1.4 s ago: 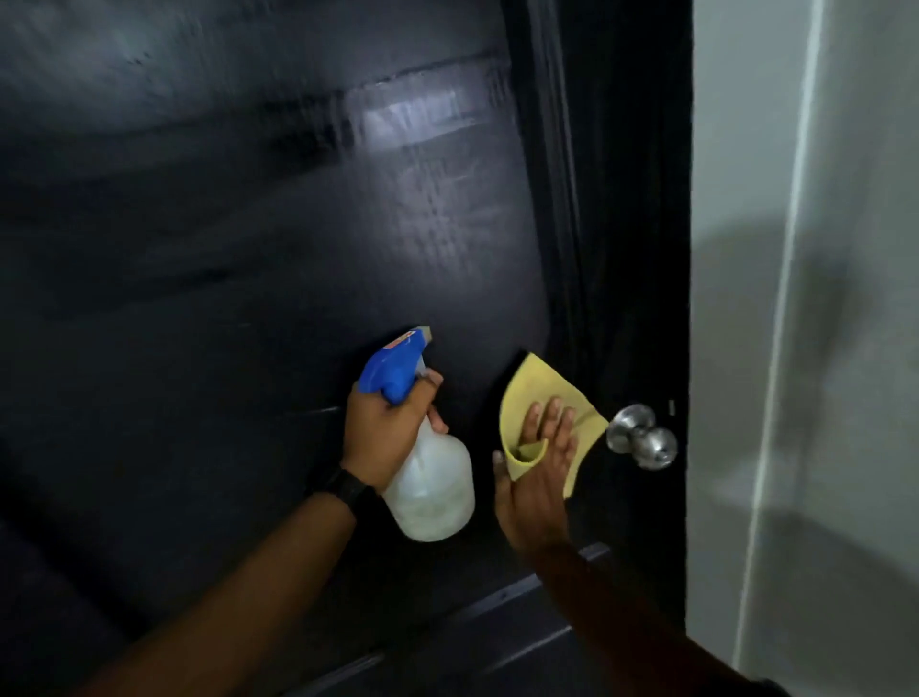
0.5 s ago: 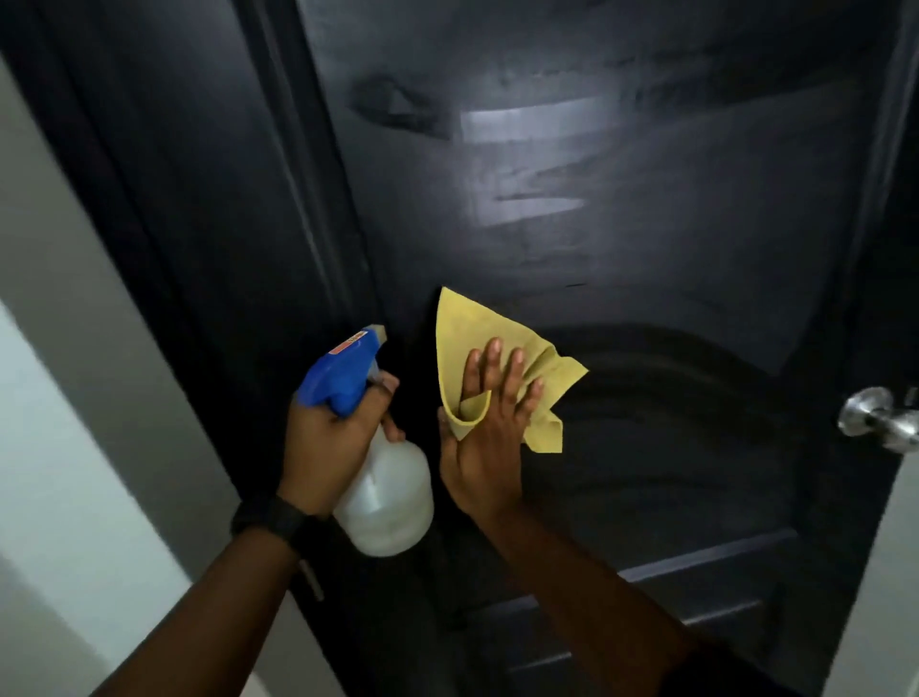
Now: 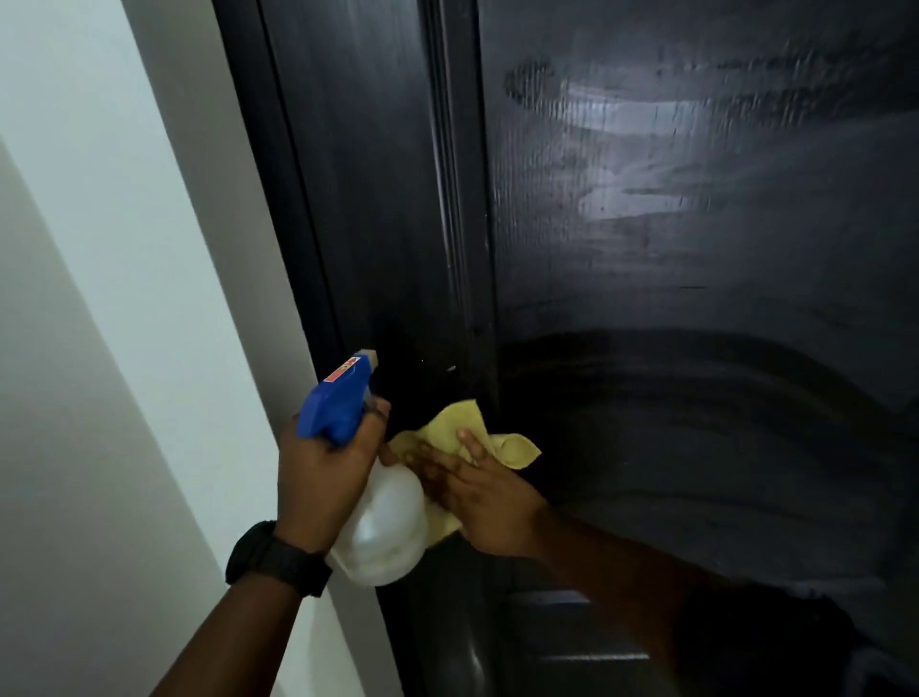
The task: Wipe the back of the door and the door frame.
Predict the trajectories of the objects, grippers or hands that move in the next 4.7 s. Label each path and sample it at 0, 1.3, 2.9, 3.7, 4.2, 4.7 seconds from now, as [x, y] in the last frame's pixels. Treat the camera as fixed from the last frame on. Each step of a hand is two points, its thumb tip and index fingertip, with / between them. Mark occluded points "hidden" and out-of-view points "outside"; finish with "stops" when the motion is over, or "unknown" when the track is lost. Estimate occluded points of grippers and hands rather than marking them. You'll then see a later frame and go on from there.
white spray bottle with blue trigger: [368, 486] [391, 504] [368, 478] hidden hidden hidden
yellow cleaning cloth: [454, 460] [521, 325] [464, 361] hidden hidden hidden
left hand: [381, 401]/[376, 407] [410, 426]/[420, 417] [372, 402]/[372, 420] unknown
right hand: [461, 511]/[424, 466] [510, 378]/[494, 303] [461, 413]/[442, 340] unknown

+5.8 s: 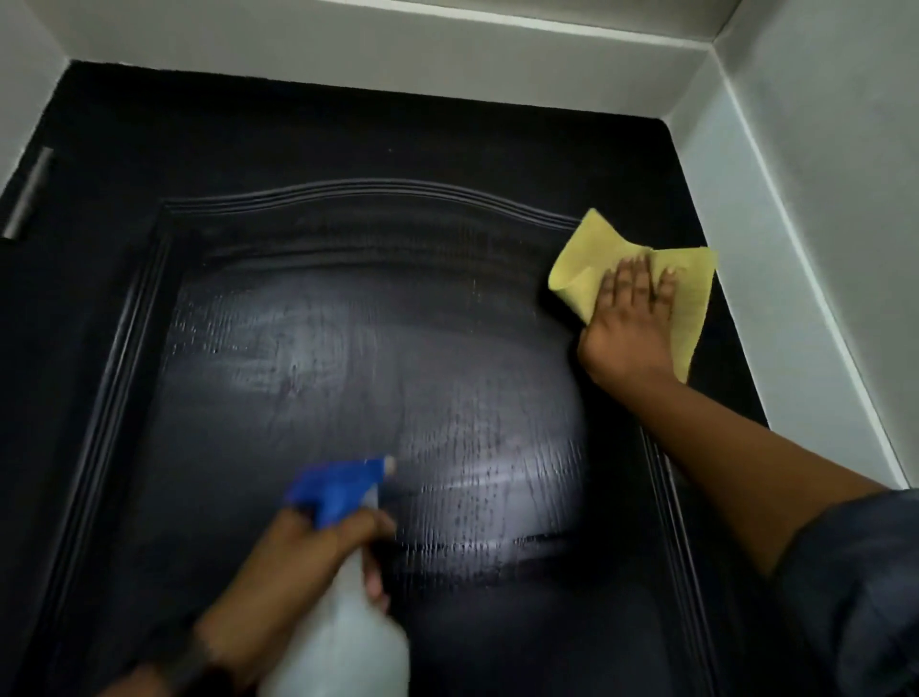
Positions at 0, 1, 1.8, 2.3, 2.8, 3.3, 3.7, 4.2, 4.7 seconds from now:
white spray bottle with blue trigger: hidden [450, 344] [452, 345] [452, 343] [315, 321] [188, 325] [195, 328] [198, 330] [324, 317]
yellow cleaning cloth: hidden [641, 301] [639, 303] [610, 299] [522, 284] [330, 272] [384, 258] [557, 277] [592, 288]

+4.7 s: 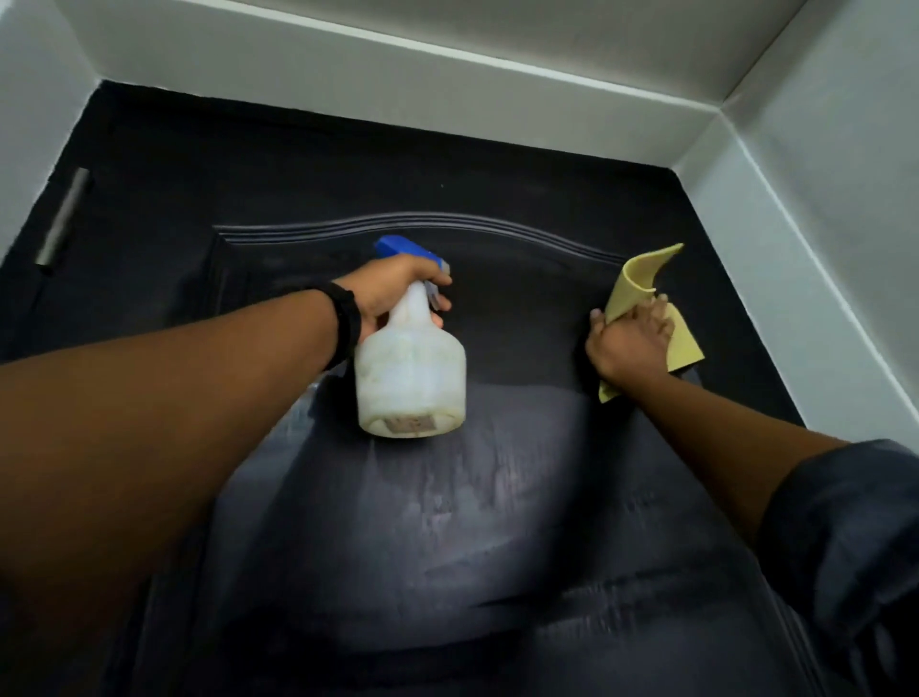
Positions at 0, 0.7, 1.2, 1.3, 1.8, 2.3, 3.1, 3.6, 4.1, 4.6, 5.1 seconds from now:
white spray bottle with blue trigger: [411, 349] [556, 351] [530, 320] [510, 303] [429, 241] [335, 237] [478, 395] [666, 431] [707, 470] [714, 493] [807, 637]
yellow cleaning cloth: [649, 319] [642, 306] [631, 287] [619, 275] [535, 211] [444, 187] [537, 288] [694, 323] [733, 356] [751, 376] [808, 491]
left hand: [447, 282]/[445, 304] [586, 293]/[585, 314] [558, 265]/[562, 277] [538, 250]/[543, 260] [455, 200]/[456, 208] [363, 193]/[365, 200] [512, 328]/[512, 349] [685, 374]/[680, 383] [721, 407]/[723, 417] [730, 434]/[732, 441] [803, 555]/[813, 565]
right hand: [596, 313]/[642, 297] [609, 324]/[629, 298] [574, 276]/[605, 266] [561, 271]/[594, 254] [475, 205]/[507, 189] [385, 196]/[412, 167] [509, 343]/[500, 323] [685, 378]/[656, 334] [716, 398]/[701, 349] [729, 419]/[721, 368] [788, 560]/[768, 488]

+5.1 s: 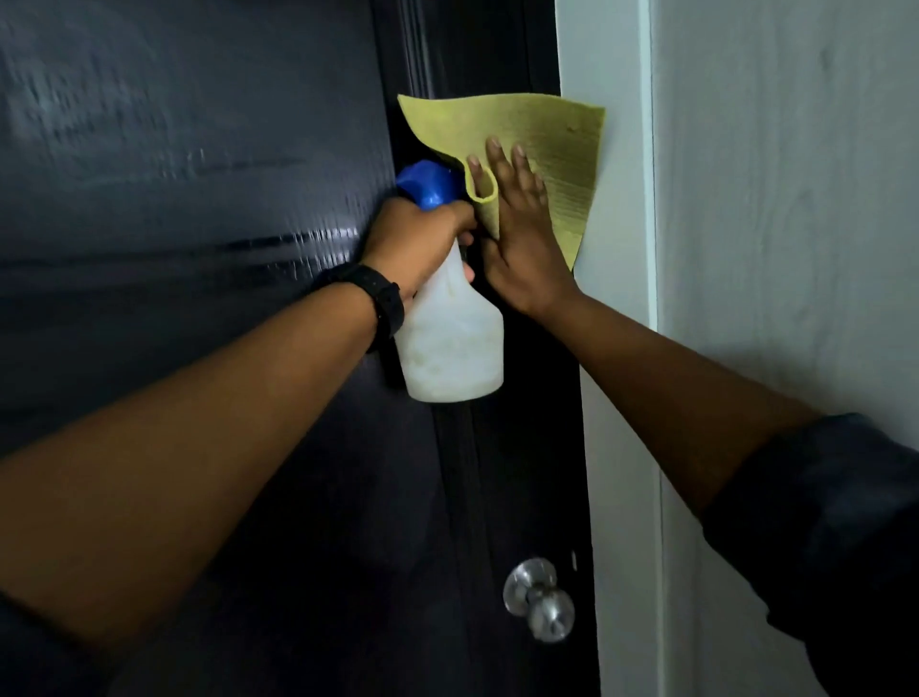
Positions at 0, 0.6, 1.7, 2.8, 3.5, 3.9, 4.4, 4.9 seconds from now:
white spray bottle with blue trigger: [445, 299] [476, 547] [486, 583] [487, 615] [458, 673] [468, 676] [465, 684] [470, 696]
yellow cleaning cloth: [517, 162] [555, 468] outside [570, 664] [565, 642] stops
left hand: [467, 224]/[468, 233] [488, 462]/[487, 494] [490, 501]/[494, 535] [514, 538]/[501, 565] [521, 586]/[496, 608] [526, 591]/[510, 609] [531, 592]/[510, 605] [547, 607]/[520, 616]
right hand: [480, 239]/[478, 160] [547, 516]/[533, 458] outside/[569, 693] [582, 629]/[565, 600] [577, 609]/[556, 596] [571, 584]/[554, 589] [574, 593]/[555, 600] [573, 589]/[550, 594]

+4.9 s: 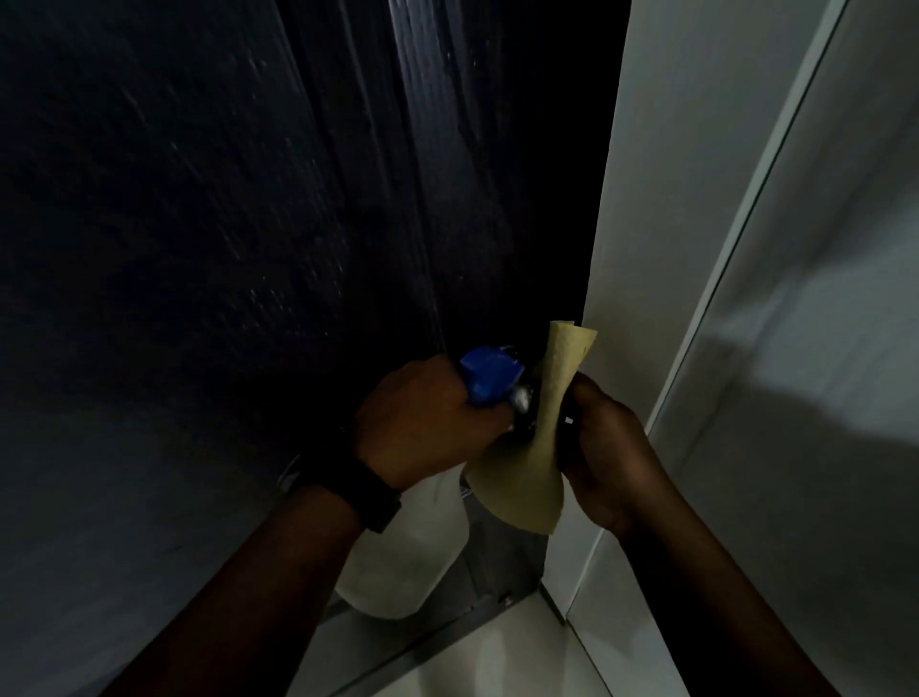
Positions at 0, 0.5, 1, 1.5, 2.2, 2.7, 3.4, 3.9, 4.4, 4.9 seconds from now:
white spray bottle with blue trigger: [419, 503] [394, 510] [396, 510] [372, 522] [387, 510] [397, 496] [383, 512] [394, 511] [370, 519] [359, 511]
yellow cleaning cloth: [538, 435] [519, 387] [529, 403] [510, 434] [533, 388] [534, 399] [504, 364] [502, 355] [486, 427] [545, 411]
left hand: [522, 408]/[486, 413] [474, 406]/[452, 419] [485, 410]/[448, 428] [460, 419]/[415, 442] [475, 410]/[435, 434] [481, 391]/[439, 414] [463, 406]/[424, 422] [461, 406]/[421, 439] [449, 405]/[400, 445] [443, 401]/[394, 446]
right hand: [555, 379]/[525, 384] [496, 374]/[531, 340] [535, 346]/[529, 350] [544, 373]/[506, 367] [523, 372]/[517, 355] [533, 352]/[517, 347] [481, 383]/[487, 377] [498, 353]/[493, 376] [527, 402]/[503, 400] [556, 427]/[541, 411]

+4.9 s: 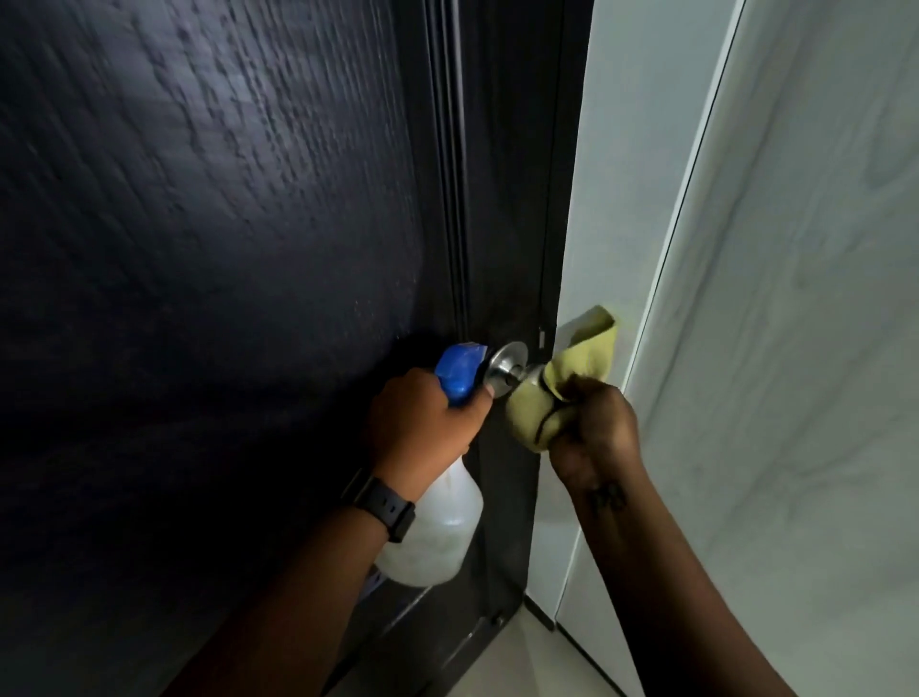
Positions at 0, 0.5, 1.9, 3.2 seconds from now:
white spray bottle with blue trigger: [437, 486] [440, 484] [455, 493] outside
yellow cleaning cloth: [557, 382] [500, 333] [542, 410] [685, 466]
black wooden door with silver knob: [215, 331] [215, 331] [215, 331] [314, 579]
left hand: [489, 380]/[456, 425] [490, 380]/[455, 424] [497, 388]/[473, 428] [686, 576]/[645, 635]
right hand: [567, 392]/[555, 382] [507, 355]/[503, 348] [503, 365]/[498, 372] [653, 499]/[678, 482]

